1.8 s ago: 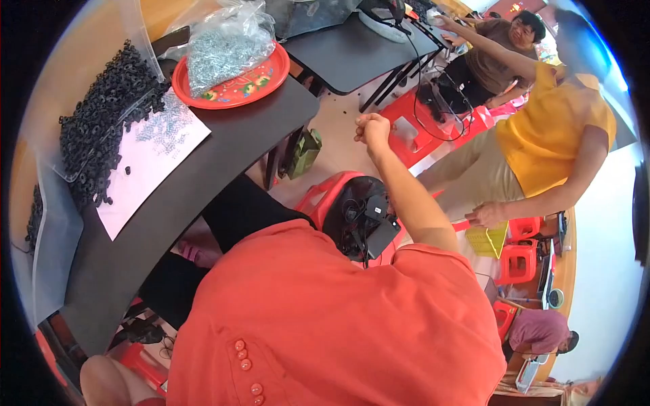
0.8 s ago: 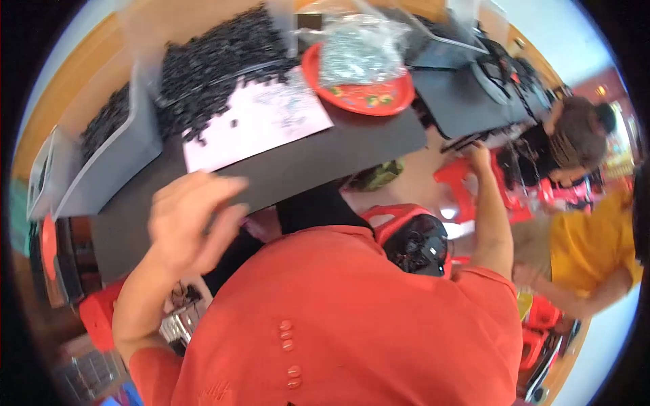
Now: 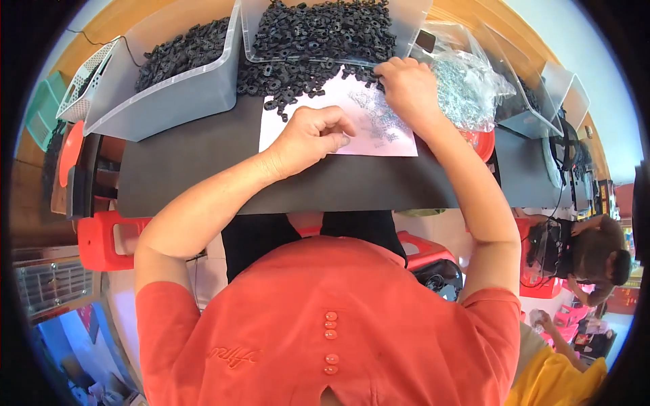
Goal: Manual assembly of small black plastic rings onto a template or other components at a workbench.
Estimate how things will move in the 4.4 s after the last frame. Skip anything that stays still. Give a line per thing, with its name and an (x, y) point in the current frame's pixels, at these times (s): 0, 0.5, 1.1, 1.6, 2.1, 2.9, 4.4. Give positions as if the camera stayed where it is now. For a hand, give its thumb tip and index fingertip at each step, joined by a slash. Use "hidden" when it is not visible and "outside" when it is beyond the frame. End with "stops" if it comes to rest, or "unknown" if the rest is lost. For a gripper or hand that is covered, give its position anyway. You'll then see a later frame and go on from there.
black plastic ring: hidden hidden hidden hidden (309, 79) (322, 88) (322, 92)
left hand: (343, 142)/(348, 136) (347, 135)/(352, 125) (291, 75)/(300, 74) (288, 71)/(297, 76) (303, 75)/(313, 76) (321, 88)/(323, 89) (322, 96)/(323, 93)
right hand: (389, 79)/(383, 74) (374, 80)/(374, 74) (306, 82)/(308, 76) (303, 86)/(300, 80) (406, 89)/(405, 80) (357, 95)/(353, 90) (352, 92)/(351, 87)

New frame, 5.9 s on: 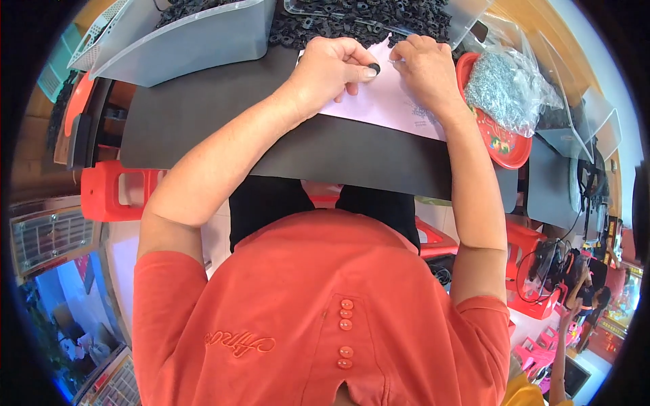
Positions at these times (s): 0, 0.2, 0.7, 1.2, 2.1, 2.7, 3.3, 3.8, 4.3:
black plastic ring: (374, 68) (371, 73) (365, 92) stops
small metal wire spring: hidden hidden hidden (392, 54) (385, 63) (388, 59) (385, 58) (386, 57) (358, 43)
left hand: (373, 74)/(373, 70) (372, 81)/(371, 77) (364, 93)/(364, 86) (368, 78)/(369, 71) (378, 76)/(373, 72) (379, 82)/(376, 73) (380, 61)/(377, 72) (380, 58)/(378, 66) (351, 40)/(355, 52)
right hand: (403, 59)/(399, 57) (407, 59)/(405, 56) (404, 55)/(404, 53) (399, 59)/(398, 55) (389, 56)/(384, 48) (393, 53)/(388, 45) (391, 52)/(391, 42) (394, 55)/(389, 41) (369, 50)/(362, 45)

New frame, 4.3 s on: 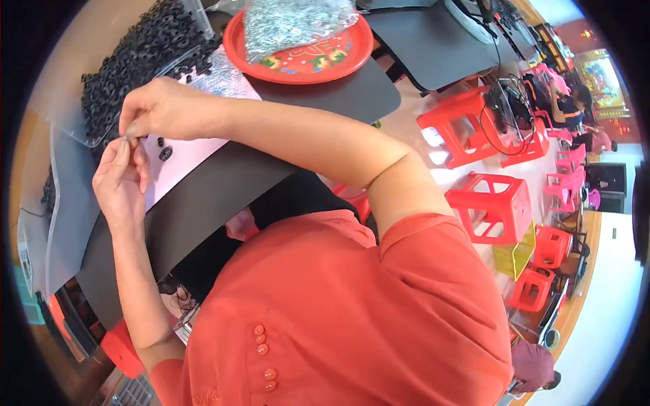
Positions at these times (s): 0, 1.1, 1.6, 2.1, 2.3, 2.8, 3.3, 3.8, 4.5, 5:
black plastic ring: (166, 153) (166, 153) (166, 153) (166, 153) (166, 153) (166, 153) (171, 150) (142, 134) stops
small metal wire spring: (126, 137) (142, 128) (144, 124) (147, 131) (145, 134) (144, 119) hidden hidden hidden hidden
left hand: (121, 141)/(134, 139) (138, 131)/(148, 135) (143, 131)/(150, 130) (156, 135)/(150, 139) (157, 135)/(150, 138) (146, 132)/(150, 132) (173, 151)/(168, 141) (139, 133)/(141, 132) stops
right hand: (131, 136)/(131, 133) (143, 118)/(134, 107) (145, 112)/(135, 98) (144, 122)/(135, 111) (142, 124)/(131, 113) (149, 111)/(136, 97) (177, 97)/(165, 99) (173, 126)/(172, 118) (185, 113)/(179, 113) (184, 110)/(181, 110)

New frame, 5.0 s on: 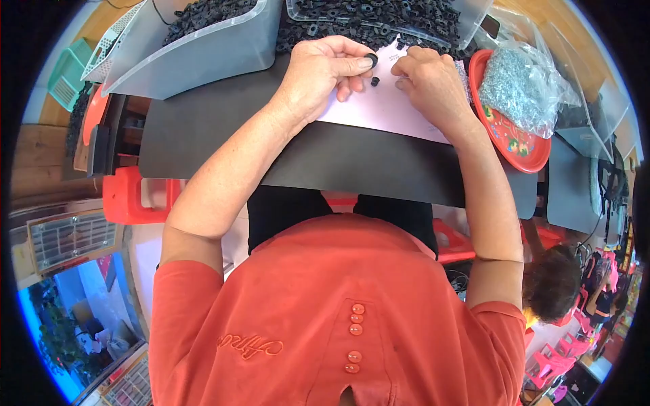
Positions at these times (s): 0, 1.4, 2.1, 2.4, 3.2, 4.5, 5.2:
left hand: (367, 61)/(370, 60) (373, 65)/(374, 63) (377, 66)/(378, 66) (378, 64)/(379, 65) (375, 60)/(376, 59) (363, 8)/(364, 9) outside
right hand: (406, 78)/(401, 75) (407, 71)/(406, 68) (406, 72)/(405, 68) (386, 53)/(385, 49) (389, 47)/(391, 39) (359, 2)/outside outside

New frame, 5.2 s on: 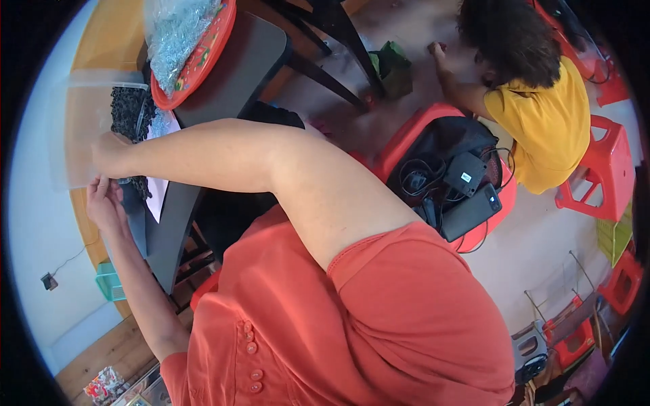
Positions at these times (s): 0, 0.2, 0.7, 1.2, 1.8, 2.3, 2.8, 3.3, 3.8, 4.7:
small metal wire spring: hidden hidden hidden (137, 156) (138, 157) (153, 156) (167, 155) (147, 149) (144, 159) (151, 155)
left hand: (102, 178)/(104, 175) (106, 169)/(108, 162) (122, 169)/(127, 158) (137, 165)/(136, 157) (135, 163)/(138, 157) (133, 168)/(136, 159) (141, 165)/(144, 158) (147, 160)/(150, 156) (146, 163)/(148, 160) (152, 161)/(155, 160)
right hand: (103, 172)/(105, 168) (106, 170)/(108, 158) (119, 169)/(118, 158) (134, 153)/(128, 152) (130, 156)/(136, 153) (167, 155)/(164, 149) (167, 150)/(165, 148) (146, 147)/(146, 144) (143, 158)/(142, 156) (150, 155)/(155, 152)

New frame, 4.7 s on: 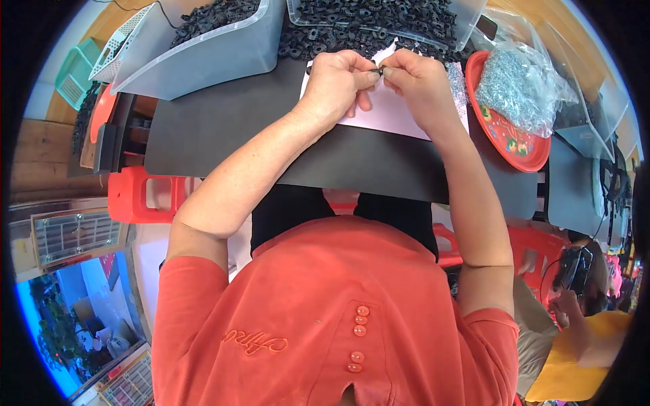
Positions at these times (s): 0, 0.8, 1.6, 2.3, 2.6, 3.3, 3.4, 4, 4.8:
small metal wire spring: hidden hidden hidden (448, 104) (435, 67) (421, 26) (420, 35) (408, 52) (398, 58)
left hand: (377, 75)/(375, 76) (374, 74)/(372, 74) (380, 54)/(379, 57) (374, 67)/(381, 61) (393, 67)/(395, 60) (353, 43)/(353, 35) (351, 50)/(354, 42) (343, 54)/(349, 46) (388, 65)/(388, 64)
right hand: (389, 72)/(386, 74) (383, 69)/(384, 67) (368, 68)/(385, 53) (458, 109)/(458, 100) (445, 72)/(444, 62) (428, 25)/(424, 19) (427, 36)/(424, 32) (414, 54)/(413, 50) (405, 58)/(402, 57)

